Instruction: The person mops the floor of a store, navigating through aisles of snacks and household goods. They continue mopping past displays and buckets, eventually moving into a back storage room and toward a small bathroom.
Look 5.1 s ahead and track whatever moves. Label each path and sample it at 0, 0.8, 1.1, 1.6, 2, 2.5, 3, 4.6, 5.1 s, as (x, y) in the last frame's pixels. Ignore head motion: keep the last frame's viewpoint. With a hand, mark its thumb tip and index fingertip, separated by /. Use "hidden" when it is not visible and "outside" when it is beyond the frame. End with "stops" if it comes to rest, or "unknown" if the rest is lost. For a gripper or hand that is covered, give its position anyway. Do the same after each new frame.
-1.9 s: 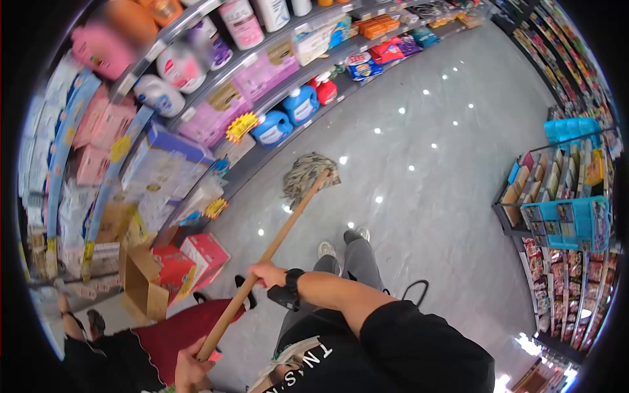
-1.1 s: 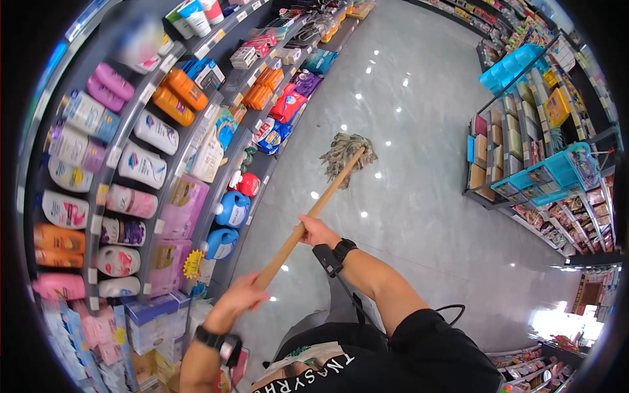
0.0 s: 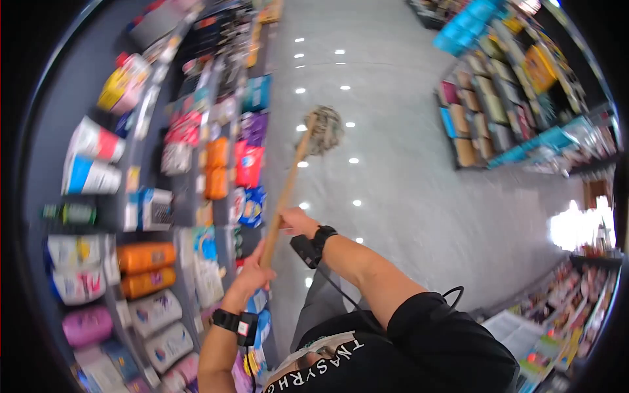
string mop with wooden handle: (290, 183) (477, 283) (482, 353) (456, 356) (438, 335) (360, 229) (380, 240) (337, 214) (431, 253)
right hand: (275, 209)/(276, 216) (443, 285)/(433, 296) (470, 333)/(461, 337) (442, 336)/(438, 338) (408, 316)/(403, 316) (316, 208)/(305, 214) (328, 208)/(320, 215) (307, 196)/(304, 200) (341, 208)/(326, 213)

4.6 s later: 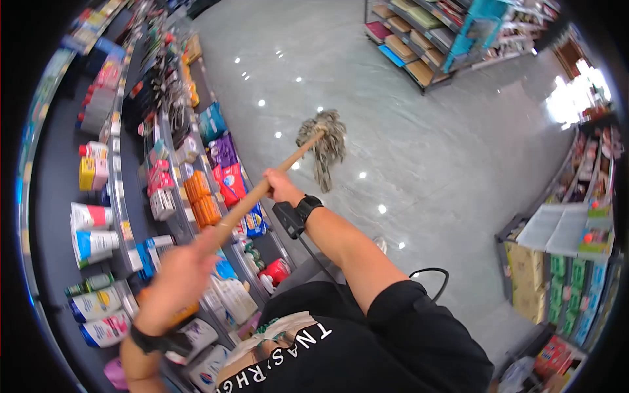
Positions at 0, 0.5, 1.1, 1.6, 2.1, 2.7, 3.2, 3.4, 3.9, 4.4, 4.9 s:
string mop with wooden handle: (281, 169) (350, 142) (528, 208) (545, 193) (566, 141) (582, 132) (589, 121) (590, 117) (594, 105) (593, 97) (588, 81)
left hand: (211, 264)/(209, 235) (99, 350)/(81, 293) (537, 185)/(534, 157) (550, 172)/(540, 168) (567, 117)/(564, 122) (585, 110)/(581, 115) (591, 106)/(587, 108) (592, 104)/(589, 107) (594, 89)/(592, 92) unknown
right hand: (264, 173)/(263, 177) (252, 151)/(247, 163) (492, 166)/(485, 167) (521, 170)/(521, 173) (549, 135)/(550, 137) (570, 125)/(570, 125) (578, 114)/(578, 115) (581, 112)/(581, 112) (585, 99)/(585, 100) (587, 92)/(587, 93) (582, 79)/(582, 79)

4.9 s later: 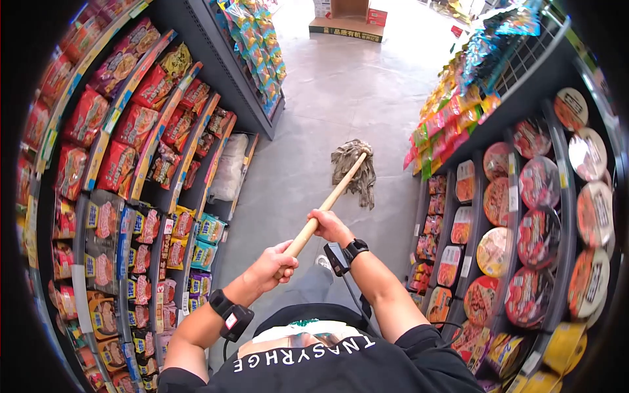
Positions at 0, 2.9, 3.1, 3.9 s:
string mop with wooden handle: (329, 201) (311, 158) (328, 154) (300, 374)
left hand: (296, 263)/(299, 244) (297, 230)/(299, 245) (328, 173)/(327, 174) outside
right hand: (311, 214)/(311, 217) (301, 184)/(308, 185) (333, 158)/(329, 155) (316, 378)/(325, 379)

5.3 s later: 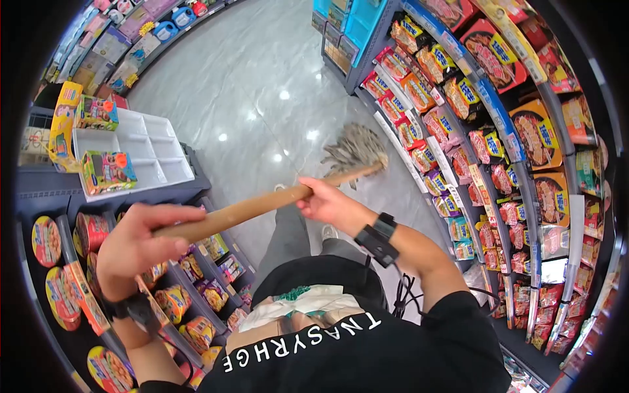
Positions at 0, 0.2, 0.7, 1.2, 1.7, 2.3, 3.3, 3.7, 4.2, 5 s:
string mop with wooden handle: (310, 189) (312, 154) (310, 117) (253, 27) outside outside (183, 92) (183, 71) (201, 0) outside
left hand: (189, 247)/(200, 218) (221, 125)/(234, 127) (254, 82)/(261, 88) (199, 3)/(201, 10) outside unknown
right hand: (301, 179)/(300, 188) (321, 158)/(318, 164) (321, 137)/(321, 138) (248, 53)/(249, 52) (200, 8)/(199, 9) outside (200, 108)/(199, 106) (195, 85)/(192, 84) (197, 3)/(198, 4) outside

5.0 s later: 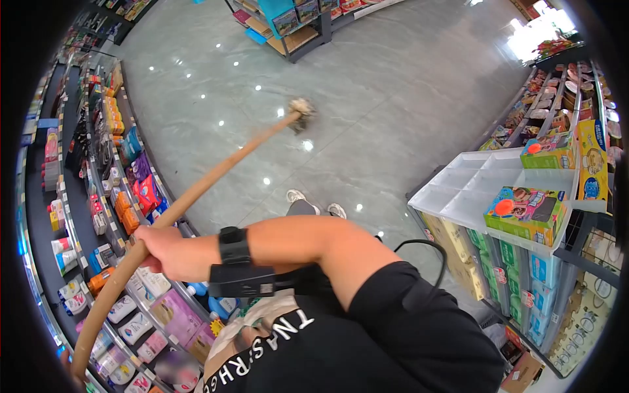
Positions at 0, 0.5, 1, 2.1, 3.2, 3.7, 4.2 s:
string mop with wooden handle: (211, 179) (317, 210) (252, 205) (103, 106) (166, 48) (139, 46) (138, 53)
right hand: (140, 230)/(143, 240) (299, 211)/(299, 213) (256, 207)/(257, 211) (92, 126)/(93, 133) (181, 61)/(178, 65) (145, 56)/(140, 63) (132, 71)/(129, 77)

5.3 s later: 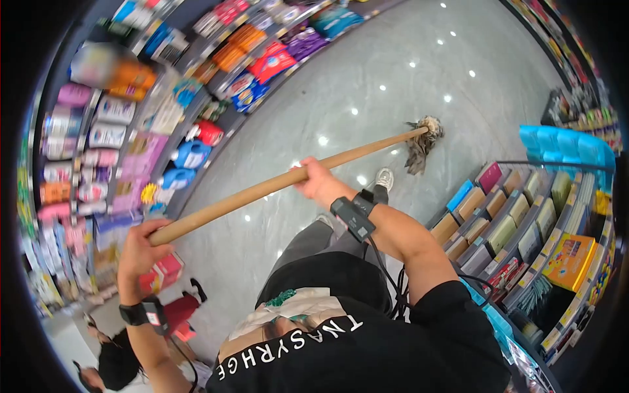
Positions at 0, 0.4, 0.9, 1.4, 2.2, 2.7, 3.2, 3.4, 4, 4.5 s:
string mop with wooden handle: (329, 163) (215, 253) (207, 258) (342, 157) (337, 222) (295, 287) (409, 170) (463, 112) (414, 119) (269, 183)
left hand: (173, 252)/(168, 228) (137, 370)/(128, 358) (155, 355)/(151, 336) (262, 244)/(272, 213) (219, 332)/(219, 326) (219, 388)/(212, 373) (350, 257)/(340, 241) (435, 149)/(425, 143) (270, 285)/(261, 270) (196, 358)/(191, 362)
right hand: (303, 160)/(302, 165) (182, 282)/(188, 288) (186, 290)/(189, 291) (313, 167)/(315, 170) (299, 246)/(301, 247) (256, 309)/(260, 312) (375, 185)/(372, 194) (441, 141)/(431, 148) (393, 116)/(390, 123) (251, 212)/(259, 220)

